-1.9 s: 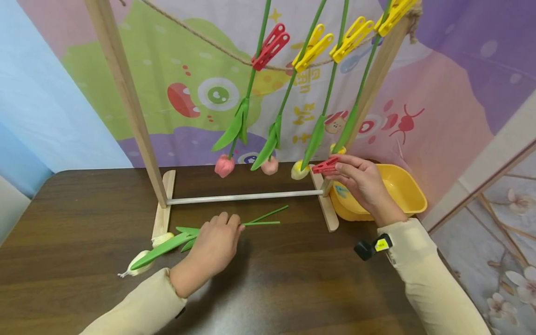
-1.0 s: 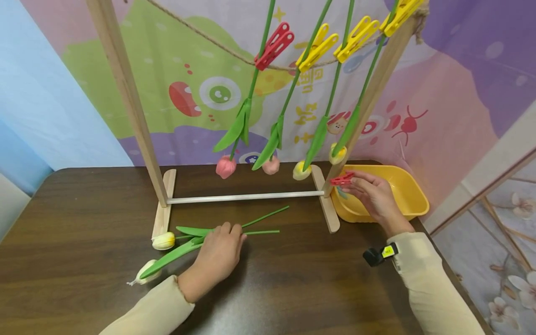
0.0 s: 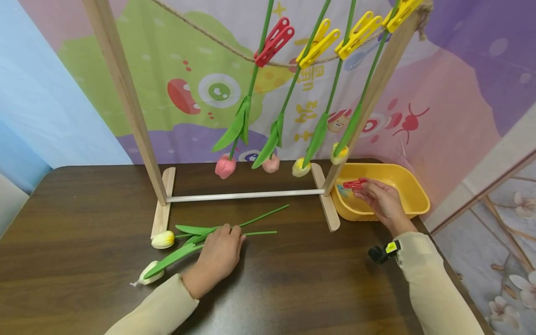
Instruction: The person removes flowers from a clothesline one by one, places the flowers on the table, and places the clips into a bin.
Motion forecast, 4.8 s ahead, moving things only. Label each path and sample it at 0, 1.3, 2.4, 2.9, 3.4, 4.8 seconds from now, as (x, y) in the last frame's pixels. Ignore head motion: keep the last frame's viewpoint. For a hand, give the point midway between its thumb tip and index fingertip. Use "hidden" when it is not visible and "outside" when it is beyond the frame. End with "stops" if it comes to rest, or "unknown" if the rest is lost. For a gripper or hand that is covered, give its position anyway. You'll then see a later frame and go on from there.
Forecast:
red clothespin: (355, 184) (352, 193) (349, 196) (348, 196) (350, 194) hidden
left hand: (239, 235) (240, 238) (236, 233) (236, 234) (237, 234) (227, 226)
right hand: (354, 182) (340, 193) (343, 203) (343, 203) (339, 198) (312, 192)

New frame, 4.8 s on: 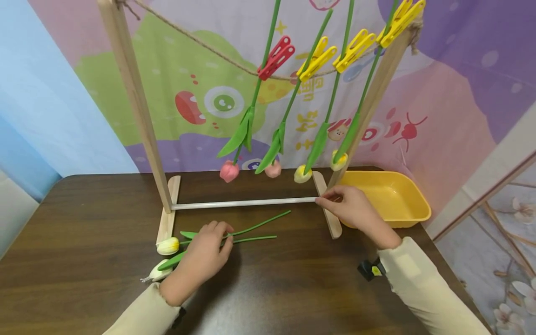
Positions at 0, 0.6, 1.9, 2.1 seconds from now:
left hand: (231, 232) (221, 202) (230, 121) (234, 113)
right hand: (314, 198) (297, 186) (278, 81) (283, 69)

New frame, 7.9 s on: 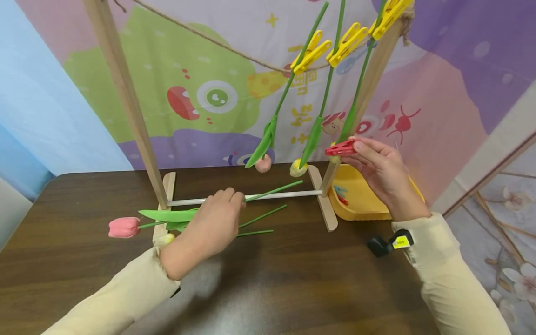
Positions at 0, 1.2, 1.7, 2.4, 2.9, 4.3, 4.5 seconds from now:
pink tulip: (194, 214) (200, 246) (204, 256) (203, 262) (202, 262) (216, 262) (216, 262)
red clothespin: (342, 149) (362, 176) (366, 181) (364, 184) (356, 192) (349, 197) (348, 196)
left hand: (238, 206) (238, 244) (239, 254) stops
right hand: (344, 143) (363, 172) (367, 178) (365, 180) (352, 187) (345, 204) (345, 202)

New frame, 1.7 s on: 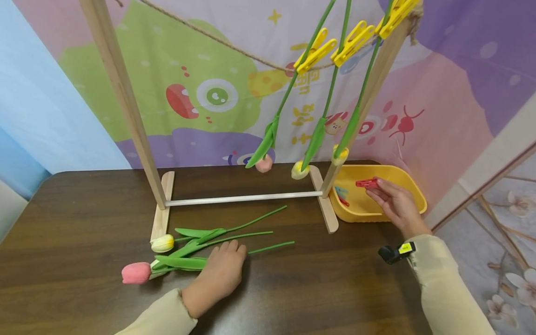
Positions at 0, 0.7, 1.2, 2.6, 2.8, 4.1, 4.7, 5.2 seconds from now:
pink tulip: (203, 263) (201, 269) (200, 270) (215, 269) stops
red clothespin: (368, 183) (366, 186) (358, 194) (350, 198) (349, 198) hidden hidden (350, 200)
left hand: (238, 256) (242, 253) (243, 252) (240, 253) (240, 252) (227, 233) (223, 210) (234, 174)
right hand: (369, 180) (366, 182) (354, 188) (346, 205) (346, 204) (325, 193) (313, 168) (319, 115)

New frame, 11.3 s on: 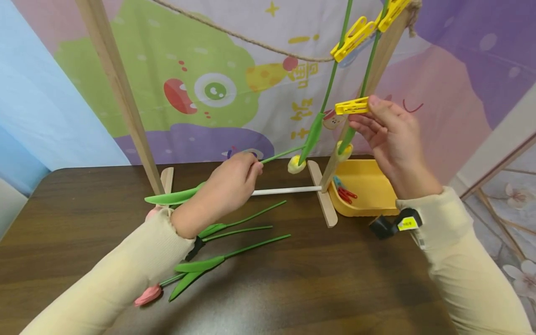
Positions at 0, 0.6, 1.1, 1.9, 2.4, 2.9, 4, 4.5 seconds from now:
pale pink tulip: (222, 182) (217, 194) (212, 202) (208, 208) (199, 219) (194, 230) (194, 240) (195, 241)
yellow clothespin: (353, 107) (352, 123) (357, 134) (362, 145) (369, 154) (373, 164) (370, 174) (368, 176)
left hand: (258, 171) (255, 183) (251, 194) (244, 201) (238, 211) (233, 220) (230, 231) (229, 234)
right hand: (360, 106) (358, 120) (361, 130) (366, 141) (371, 151) (374, 160) (371, 170) (369, 173)

